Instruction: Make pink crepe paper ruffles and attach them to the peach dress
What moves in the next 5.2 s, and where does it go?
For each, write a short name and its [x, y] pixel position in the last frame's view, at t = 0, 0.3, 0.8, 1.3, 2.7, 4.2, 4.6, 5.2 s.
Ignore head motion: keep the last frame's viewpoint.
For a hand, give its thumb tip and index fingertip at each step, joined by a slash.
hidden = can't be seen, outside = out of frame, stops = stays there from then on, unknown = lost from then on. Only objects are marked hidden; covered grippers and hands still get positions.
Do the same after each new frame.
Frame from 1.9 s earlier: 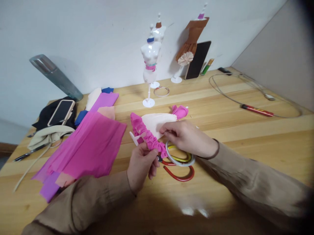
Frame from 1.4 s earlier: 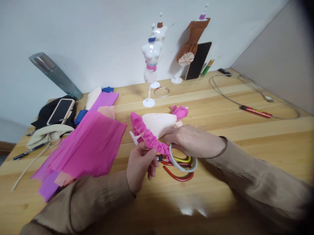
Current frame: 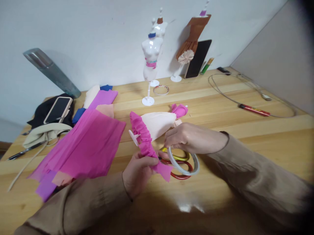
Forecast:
pink crepe paper ruffle: [147, 146] [147, 146] [148, 145] [148, 146] [148, 144] [156, 153] [155, 154] [144, 135]
white tape roll: [185, 164] [187, 162] [188, 162] [183, 172] [176, 159] [179, 167] [178, 167] [175, 166]
left hand: [160, 161]/[165, 157] [160, 165]/[165, 165] [162, 163]/[167, 167] [160, 163]/[163, 164] [157, 156]/[158, 162] [164, 149]/[158, 156] [161, 148]/[154, 153] [160, 158]/[163, 158]

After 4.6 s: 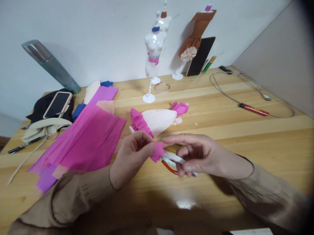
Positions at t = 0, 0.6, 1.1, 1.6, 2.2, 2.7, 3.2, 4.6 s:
pink crepe paper ruffle: [155, 149] [145, 131] [145, 130] [159, 157] [170, 164] [165, 166] [165, 160] [166, 152]
white tape roll: [178, 162] [175, 162] [175, 162] [177, 158] [187, 156] [184, 154] [182, 149] [178, 139]
left hand: [161, 144]/[155, 148] [160, 154]/[163, 154] [161, 151]/[162, 158] [158, 144]/[165, 145] [173, 151]/[162, 159] [175, 160]/[167, 165] [167, 153]/[160, 156] [162, 147]/[153, 152]
right hand: [181, 171]/[159, 143] [179, 174]/[158, 143] [181, 174]/[159, 142] [184, 172]/[163, 136] [198, 166]/[174, 131] [190, 159]/[163, 140] [191, 153]/[164, 131] [184, 145]/[167, 134]

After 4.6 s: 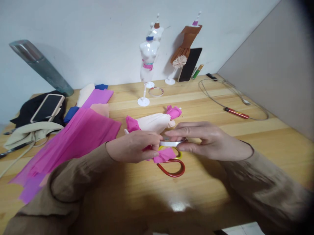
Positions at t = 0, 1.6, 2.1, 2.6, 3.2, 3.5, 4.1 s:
pink crepe paper ruffle: [161, 155] [153, 144] [153, 142] [155, 144] [154, 145] stops
white tape roll: [173, 142] [179, 131] stops
red and yellow scissors: [172, 163] [170, 169] hidden hidden [177, 163] [175, 160] [179, 163]
left hand: [157, 150]/[149, 155] [158, 138]/[145, 140] [158, 135]/[148, 137] [161, 137]/[149, 140] [162, 138]/[149, 142] stops
right hand: [178, 148]/[163, 138] [181, 173]/[161, 160] unknown

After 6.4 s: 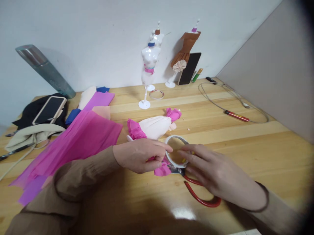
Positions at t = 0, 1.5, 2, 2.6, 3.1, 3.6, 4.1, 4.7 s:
pink crepe paper ruffle: hidden [166, 159] [166, 156] [157, 147] [157, 149] [151, 148] [149, 151] [149, 152]
white tape roll: [177, 151] hidden [185, 148] stops
right hand: [189, 164]/[179, 159] [166, 158]/[162, 149] [170, 152]/[175, 161] [180, 148]/[180, 159] [183, 160]/[178, 161] [172, 172]/[169, 169] [172, 172]/[170, 171] [167, 161]/[161, 160]

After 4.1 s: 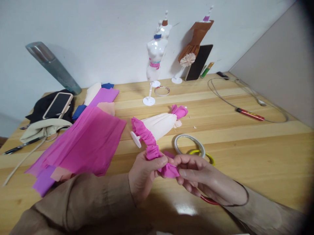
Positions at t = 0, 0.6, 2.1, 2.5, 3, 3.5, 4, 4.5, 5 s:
pink crepe paper ruffle: [153, 148] [152, 148] [144, 137] [147, 134] [151, 139] [151, 143] [152, 143] [151, 132] [151, 135]
peach dress on mannequin: [160, 124] [160, 124] [161, 128] [162, 130] [153, 127] [153, 127] [153, 127] [150, 139] [151, 140]
left hand: [170, 157]/[169, 160] [173, 157]/[168, 159] [157, 141]/[149, 149] [150, 130]/[150, 138] [159, 151]/[155, 156] [148, 155]/[151, 164] [140, 149]/[132, 166] [135, 155]/[135, 146] [147, 149]/[143, 139]
right hand: [176, 169]/[173, 168] [171, 158]/[164, 156] [174, 126]/[161, 117] [175, 129]/[165, 126] [155, 138]/[153, 138] [153, 141]/[148, 138] [157, 139]/[151, 138] [162, 128]/[155, 128] [165, 132]/[153, 127]

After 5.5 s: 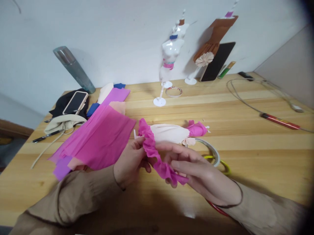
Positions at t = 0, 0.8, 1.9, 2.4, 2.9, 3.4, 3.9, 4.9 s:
pink crepe paper ruffle: [156, 158] [158, 151] [158, 158] [158, 156] [162, 152] [159, 155] [158, 155] [155, 155]
left hand: [159, 147]/[155, 150] [158, 144]/[154, 149] [165, 145]/[154, 147] [158, 141]/[152, 150] [156, 139]/[150, 147] [159, 141]/[152, 148] stops
right hand: [169, 163]/[155, 147] [170, 161]/[162, 152] [166, 162]/[157, 153] [169, 163]/[161, 155] [175, 157]/[166, 147] [170, 162]/[163, 153] [169, 162]/[161, 156] [167, 163]/[157, 156]

